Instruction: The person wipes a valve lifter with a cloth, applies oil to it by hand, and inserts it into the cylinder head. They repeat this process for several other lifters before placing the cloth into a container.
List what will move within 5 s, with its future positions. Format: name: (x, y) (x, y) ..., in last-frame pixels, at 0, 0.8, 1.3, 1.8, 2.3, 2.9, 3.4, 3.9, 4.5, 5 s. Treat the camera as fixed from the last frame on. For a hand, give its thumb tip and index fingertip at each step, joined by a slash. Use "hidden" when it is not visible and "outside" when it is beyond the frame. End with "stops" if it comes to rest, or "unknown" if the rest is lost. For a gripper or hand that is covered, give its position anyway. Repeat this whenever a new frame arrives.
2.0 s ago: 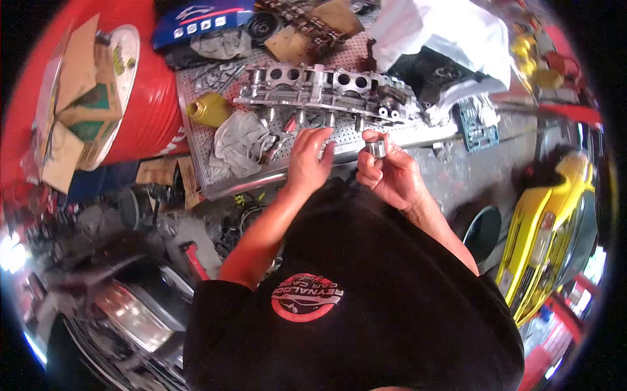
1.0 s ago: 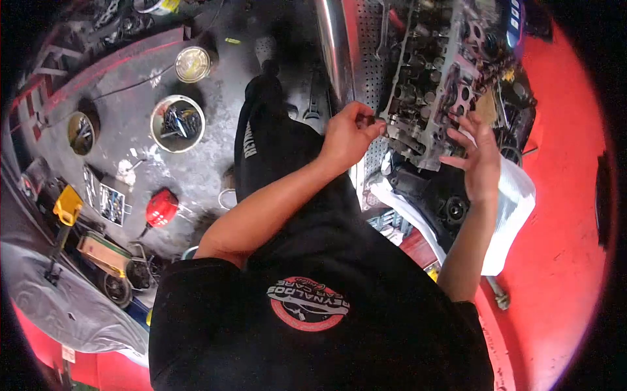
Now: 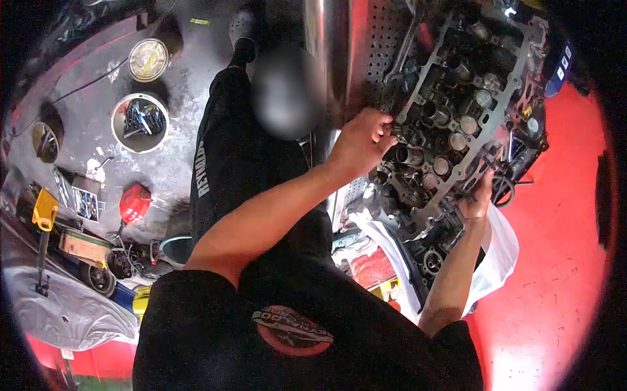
metal valve lifter: (388, 129) (401, 131) (410, 131) hidden hidden hidden hidden hidden hidden hidden
aluminium cylinder head: (457, 119) (463, 111) (466, 114) (466, 113) (464, 112) (465, 111) (464, 111) (465, 112) (467, 111) (462, 113)
left hand: (395, 140)/(388, 120) (407, 139)/(396, 126) (416, 138)/(407, 129) (412, 139)/(407, 131) (408, 138)/(404, 132) (414, 141)/(403, 133) (408, 138)/(396, 132) (409, 138)/(397, 134) (408, 142)/(397, 135) (401, 134)/(395, 130)
right hand: (494, 167)/(475, 153) (475, 177)/(467, 164) (476, 180)/(467, 161) (476, 179)/(467, 161) (472, 180)/(465, 163) (473, 181)/(469, 168) (473, 178)/(465, 168) (472, 177)/(462, 166) stops

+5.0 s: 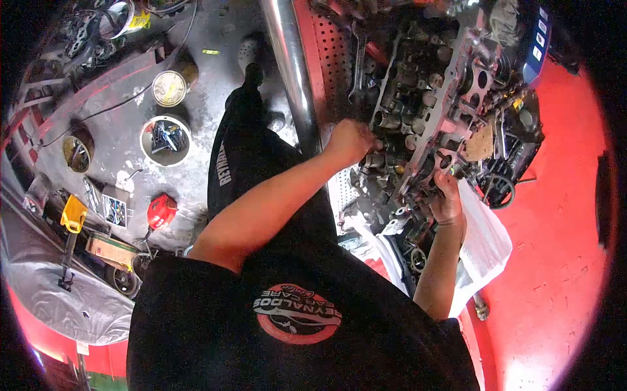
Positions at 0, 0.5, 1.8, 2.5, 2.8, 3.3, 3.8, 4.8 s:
aluminium cylinder head: (423, 115) (425, 111) (440, 101) (427, 116) stops
metal valve lifter: hidden hidden hidden hidden (513, 329) outside outside (337, 382)
yellow tape strip: hidden hidden hidden hidden (510, 330) outside outside outside
right hand: (440, 172)/(429, 162) (435, 175)/(428, 162) (490, 193)/(487, 186) (584, 221)/(591, 215) (491, 339)/(525, 313) outside outside (382, 386)/(364, 389)

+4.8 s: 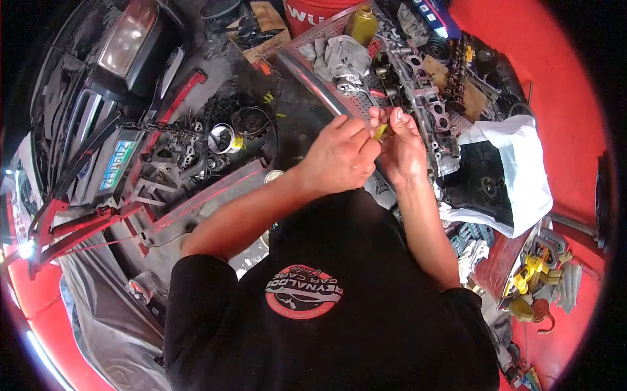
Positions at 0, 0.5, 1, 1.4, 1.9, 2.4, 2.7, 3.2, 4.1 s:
metal valve lifter: (386, 127) (366, 126) (380, 149) (384, 155) (400, 153) (362, 126) hidden hidden hidden
yellow tape strip: (380, 131) (377, 141) (373, 149) (376, 158) (328, 142) (288, 161) (297, 153) hidden hidden
left hand: (366, 160)/(369, 150) (364, 153)/(357, 151) (363, 150)/(362, 150) (370, 157)/(371, 156) (319, 138)/(319, 143) (288, 162)/(283, 161) (295, 155)/(294, 156) (294, 161)/(291, 162) (281, 116)/(281, 119)
right hand: (397, 110)/(391, 114) (366, 125)/(370, 129) (372, 159)/(371, 148) (389, 165)/(388, 161) (416, 150)/(403, 149) (366, 124)/(363, 125) (345, 97)/(350, 92) (342, 112)/(347, 107) (337, 107)/(341, 103)

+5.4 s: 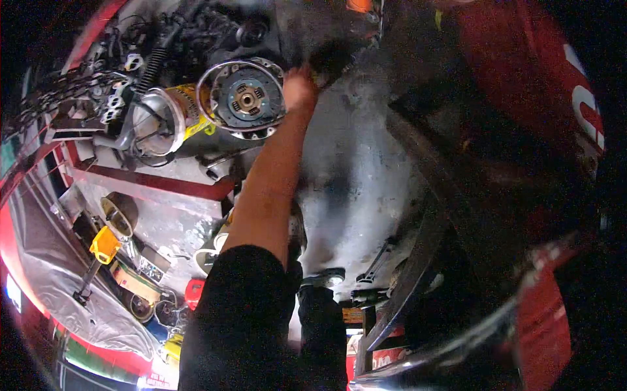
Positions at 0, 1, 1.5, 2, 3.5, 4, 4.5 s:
yellow tape strip: hidden hidden hidden hidden (167, 333) outside (159, 385)
yellow tape scraps: hidden hidden hidden hidden hidden outside (159, 390)
left hand: (309, 77)/(306, 70) (411, 66)/(406, 62) (445, 20)/(438, 10) (420, 38)/(414, 34) (170, 337)/(168, 330) outside (159, 386)/(156, 383)

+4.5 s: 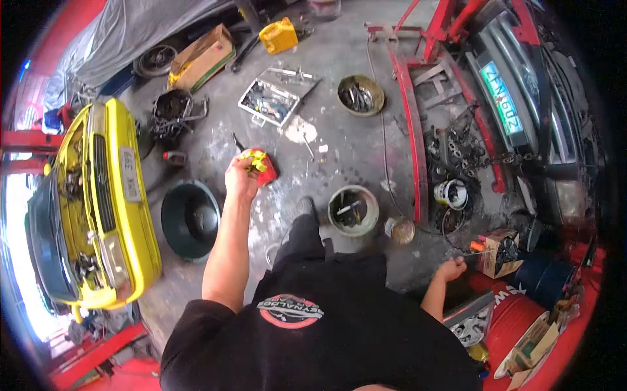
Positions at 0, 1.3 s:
yellow tape strip: (256, 159) outside
yellow tape scraps: (259, 164) outside
left hand: (248, 157)/(250, 150) outside
right hand: (461, 258)/(458, 259) (430, 50)/(425, 50)

